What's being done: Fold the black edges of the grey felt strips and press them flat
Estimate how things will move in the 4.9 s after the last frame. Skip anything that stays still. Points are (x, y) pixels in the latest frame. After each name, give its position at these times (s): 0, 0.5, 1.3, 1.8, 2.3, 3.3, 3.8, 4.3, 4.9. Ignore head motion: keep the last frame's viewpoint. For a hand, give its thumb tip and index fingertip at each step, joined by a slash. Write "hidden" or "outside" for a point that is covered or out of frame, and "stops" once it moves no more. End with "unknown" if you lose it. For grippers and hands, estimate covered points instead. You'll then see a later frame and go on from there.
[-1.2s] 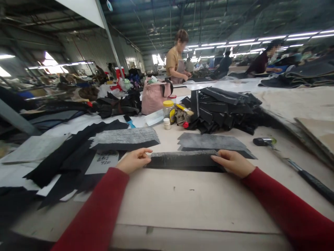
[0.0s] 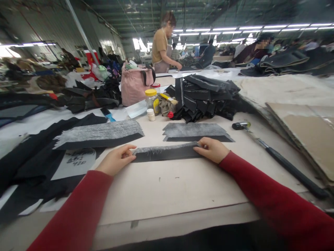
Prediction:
grey felt strip with black edges: (165, 151) (164, 151) (167, 151) (164, 150) (174, 151) (162, 154) stops
left hand: (136, 156)/(137, 149) (138, 156)/(135, 149) (138, 157)/(140, 155) (134, 158)/(137, 155) (165, 152)/(171, 151) (198, 156)/(204, 155) (197, 155)/(203, 152) stops
right hand: (195, 148)/(204, 151) (196, 151)/(204, 153) (199, 151)/(197, 143) (198, 153)/(197, 151) (193, 158)/(182, 156) (207, 150)/(203, 150) (207, 147)/(201, 147) (203, 148)/(203, 151) (203, 151)/(198, 151)

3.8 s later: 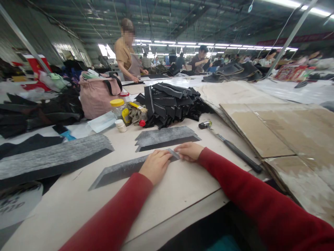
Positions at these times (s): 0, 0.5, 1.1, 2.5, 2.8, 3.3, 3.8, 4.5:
left hand: (169, 161)/(174, 157) (168, 161)/(173, 156) (167, 161)/(173, 157) (167, 159)/(174, 155) (166, 158)/(173, 154) (165, 158)/(164, 147) (165, 157)/(165, 154) (167, 159)/(168, 157)
right hand: (177, 151)/(173, 152) (174, 153)/(175, 156) (174, 155)/(170, 156) (180, 160)/(175, 159) (182, 162)/(177, 161) (178, 152)/(174, 154) (171, 154)/(172, 156) (175, 155)/(170, 154)

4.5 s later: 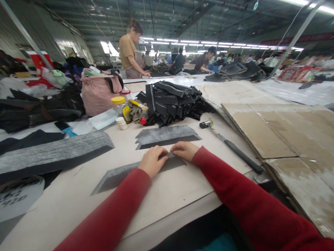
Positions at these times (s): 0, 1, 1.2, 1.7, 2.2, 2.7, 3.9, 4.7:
grey felt strip with black edges: (135, 168) (134, 168) (134, 167) (131, 167) (163, 162) (162, 164) (158, 161) (154, 165)
left hand: (167, 157)/(168, 155) (167, 157)/(167, 156) (167, 158)/(168, 158) (162, 159)/(167, 156) (162, 156)/(167, 153) (162, 158)/(166, 158) (148, 157)/(154, 153) (144, 161)/(155, 158)
right hand: (175, 153)/(171, 152) (176, 155)/(170, 154) (176, 155)/(171, 156) (172, 159)/(174, 158) (178, 155)/(169, 152) (167, 158)/(170, 158) (166, 158)/(166, 155) (155, 159)/(159, 158)

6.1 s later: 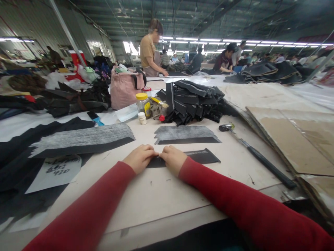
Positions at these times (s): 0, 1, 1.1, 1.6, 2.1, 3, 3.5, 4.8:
grey felt strip with black edges: (163, 162) (194, 200) (197, 202) (193, 195) (193, 197) (195, 198) (195, 201) (210, 164)
left hand: (152, 156)/(159, 156) (167, 161)/(169, 150) (171, 162)/(173, 154) (164, 154)/(170, 153) (164, 155)/(171, 157) (172, 159)/(177, 154) (172, 159)/(178, 159) (172, 158)/(173, 161)
right hand: (164, 158)/(161, 159) (185, 168)/(184, 167) (180, 158)/(178, 154) (178, 156)/(172, 154) (177, 156)/(172, 157) (183, 153)/(179, 151) (184, 156)/(179, 157) (184, 160)/(180, 160)

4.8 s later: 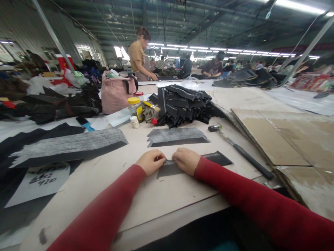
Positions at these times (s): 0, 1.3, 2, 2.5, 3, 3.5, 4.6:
grey felt strip with black edges: (201, 162) (202, 163) (193, 165) (188, 164) (194, 164) stops
mallet with black handle: (235, 146) (235, 146) (236, 142) (200, 157) (192, 171) (226, 162) (251, 168)
right hand: (177, 161)/(173, 160) (177, 162)/(172, 161) (233, 147)/(230, 140) (210, 178)/(198, 160) (205, 182)/(193, 165) (236, 186)/(223, 165) (264, 186)/(252, 165)

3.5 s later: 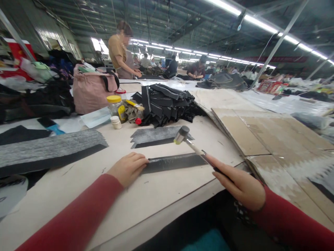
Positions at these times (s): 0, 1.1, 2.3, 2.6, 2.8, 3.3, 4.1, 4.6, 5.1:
grey felt strip with black edges: (175, 162) (177, 163) (168, 164) (164, 156) (157, 126) (166, 90) (168, 90) stops
mallet with black handle: (206, 158) (227, 161) (225, 149) stops
left hand: (144, 166)/(149, 164) (145, 166)/(150, 164) (143, 158)/(142, 159) (130, 148)/(130, 148) (124, 144)/(126, 142) (137, 153)/(139, 149) (179, 146)/(177, 144) (179, 144)/(180, 145) (176, 138)/(176, 140)
right hand: (215, 179)/(204, 161) (237, 175)/(227, 158) (194, 163)/(188, 154) (190, 153)/(182, 150) (186, 117)/(180, 117) (183, 94)/(179, 91) (191, 115)/(188, 113) (195, 113)/(192, 110) (180, 136)/(179, 139)

